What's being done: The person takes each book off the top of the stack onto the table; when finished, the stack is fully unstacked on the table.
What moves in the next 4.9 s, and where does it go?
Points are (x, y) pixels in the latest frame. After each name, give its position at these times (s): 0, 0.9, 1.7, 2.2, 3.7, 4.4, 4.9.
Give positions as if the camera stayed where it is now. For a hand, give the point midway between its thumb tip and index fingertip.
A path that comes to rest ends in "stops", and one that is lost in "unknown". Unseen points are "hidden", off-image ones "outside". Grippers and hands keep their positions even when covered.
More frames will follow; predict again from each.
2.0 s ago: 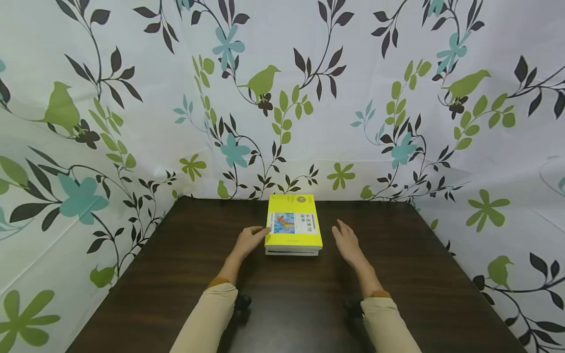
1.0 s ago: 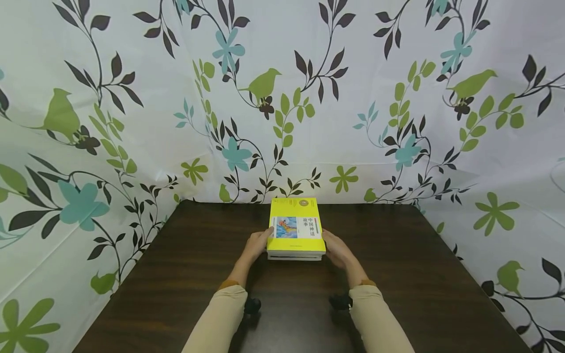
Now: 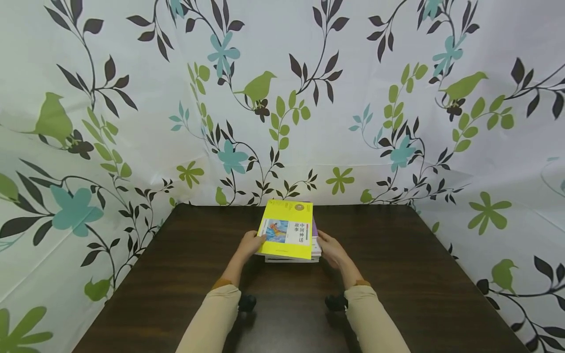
yellow book with blue picture: (286, 228) (253, 227) (239, 228) (230, 230) (205, 233) (193, 238) (191, 239)
left hand: (260, 239) (226, 240) (211, 240) (202, 243) (172, 246) (158, 250) unknown

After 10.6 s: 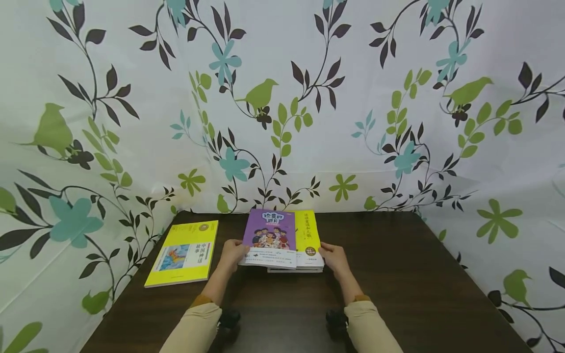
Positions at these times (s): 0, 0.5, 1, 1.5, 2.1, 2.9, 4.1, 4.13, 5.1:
purple book: (269, 237) (253, 238) (243, 238) (238, 239) (241, 245) stops
left hand: (241, 249) (223, 250) (213, 252) (207, 254) (209, 259) (227, 243) (269, 253) stops

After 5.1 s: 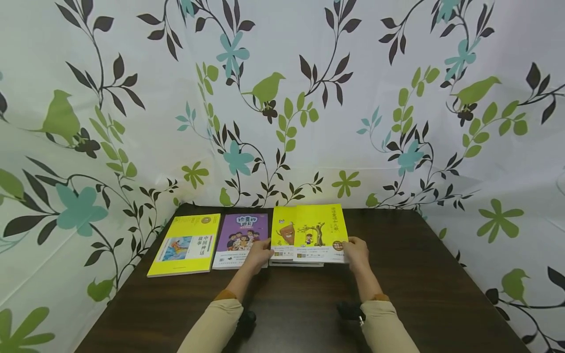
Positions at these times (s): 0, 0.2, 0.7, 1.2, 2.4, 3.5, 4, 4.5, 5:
yellow book with tree drawing: (320, 233) (325, 233) (339, 229) (352, 232) (345, 243) (353, 249) stops
yellow book with bear drawing: (284, 233) (284, 233) (284, 233) (284, 233) (284, 233) (284, 233) (296, 235) stops
right hand: (345, 245) (352, 244) (370, 241) (384, 246) (375, 256) (319, 246) (318, 253) (318, 251) (320, 240)

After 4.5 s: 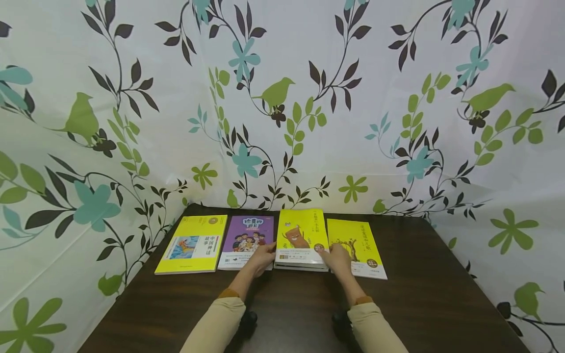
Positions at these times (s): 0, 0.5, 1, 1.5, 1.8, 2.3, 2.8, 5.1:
yellow book with bear drawing: (302, 236) (303, 234) (307, 234) (313, 236) (322, 235) (344, 232) (371, 229) (413, 252)
right hand: (323, 255) (326, 244) (330, 247) (339, 247) (349, 247) (372, 247) (401, 243) (443, 259)

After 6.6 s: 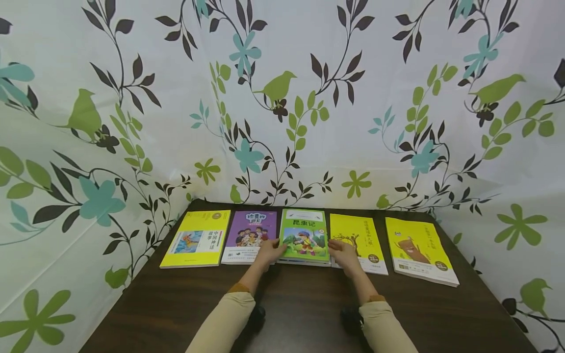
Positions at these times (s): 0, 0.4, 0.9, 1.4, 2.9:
green illustrated book: (304, 235) (304, 235) (299, 236) (298, 239) (279, 249)
left hand: (280, 245) (281, 250) (275, 249) (278, 250) (251, 255)

